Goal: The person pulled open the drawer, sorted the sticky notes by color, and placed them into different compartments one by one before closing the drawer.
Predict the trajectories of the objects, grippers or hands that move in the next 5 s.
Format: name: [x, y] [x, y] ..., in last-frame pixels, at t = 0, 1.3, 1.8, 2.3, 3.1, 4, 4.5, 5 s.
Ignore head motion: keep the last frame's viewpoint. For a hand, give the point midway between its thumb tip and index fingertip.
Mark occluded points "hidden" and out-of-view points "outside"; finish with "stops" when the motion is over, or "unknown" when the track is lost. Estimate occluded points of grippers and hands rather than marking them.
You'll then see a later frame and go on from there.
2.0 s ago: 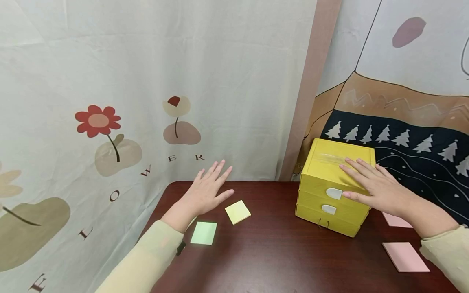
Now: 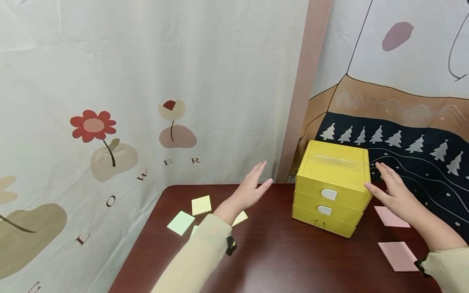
yellow cardboard drawer cabinet: [331, 186] [331, 187] [330, 187] [323, 187] [313, 187] [304, 190] [292, 190] [285, 188]
yellow top drawer with white handle: [329, 194] [329, 194] [329, 195] [322, 196] [312, 196] [303, 200] [292, 200] [286, 200]
left hand: [264, 170] [294, 170] [293, 171] [287, 172] [276, 174] [267, 180] [255, 181] [248, 182]
right hand: [367, 173] [362, 182] [361, 182] [353, 182] [341, 182] [331, 183] [318, 182] [309, 180]

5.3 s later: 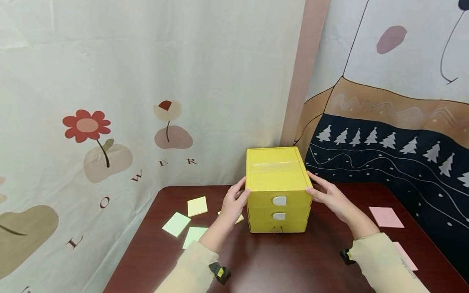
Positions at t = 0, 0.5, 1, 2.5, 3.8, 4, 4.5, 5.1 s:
yellow cardboard drawer cabinet: [278, 189] [275, 187] [273, 185] [272, 180] stops
left hand: [241, 183] [239, 181] [237, 178] [237, 178] [274, 194] [274, 194] [273, 194] [272, 197]
right hand: [301, 179] [298, 177] [295, 175] [292, 170] unknown

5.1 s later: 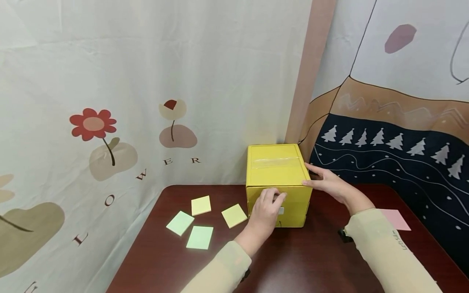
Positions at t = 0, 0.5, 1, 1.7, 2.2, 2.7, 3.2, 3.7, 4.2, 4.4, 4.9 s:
yellow top drawer with white handle: [279, 195] [280, 197] [280, 198] [281, 199] [281, 201] [282, 203] stops
left hand: [276, 197] [276, 200] [276, 202] [278, 207] [279, 210] [279, 213] [280, 217] [280, 221] stops

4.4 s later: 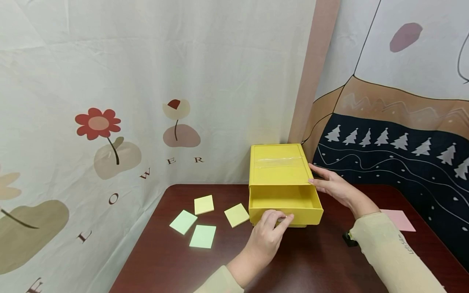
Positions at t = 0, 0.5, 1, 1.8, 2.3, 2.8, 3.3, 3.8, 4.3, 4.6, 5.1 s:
left hand: [283, 220] [282, 223] [232, 205] [228, 202] [229, 209] [226, 214] [227, 215] [226, 215] [222, 208] stops

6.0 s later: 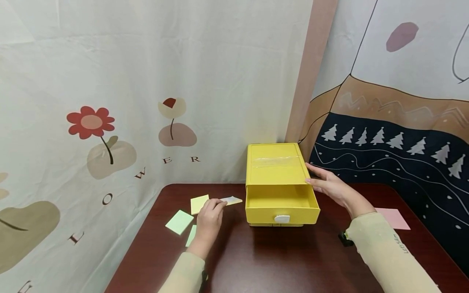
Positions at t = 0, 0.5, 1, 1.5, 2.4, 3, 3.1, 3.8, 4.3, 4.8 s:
yellow sticky note pad: [231, 201] [228, 193] [230, 187] [238, 184] [260, 195] [269, 193] [269, 193] [275, 193] [276, 195] [277, 197]
left hand: [217, 204] [216, 199] [216, 194] [224, 194] [245, 199] [254, 195] [255, 194] [260, 193] stops

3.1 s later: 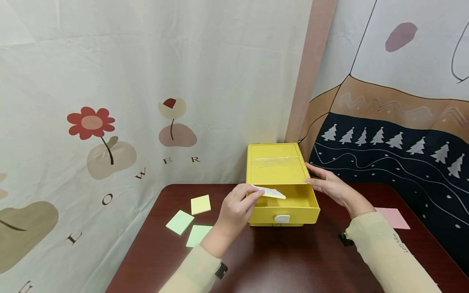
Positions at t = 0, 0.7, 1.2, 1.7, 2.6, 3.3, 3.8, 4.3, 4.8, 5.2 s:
yellow sticky note pad: [270, 193] [275, 193] [277, 195] [277, 196] [281, 195] [280, 197] [280, 197] [276, 197] stops
left hand: [255, 194] [260, 193] [261, 194] [263, 196] [266, 193] [266, 197] [265, 200] [266, 196] [262, 187] [252, 182]

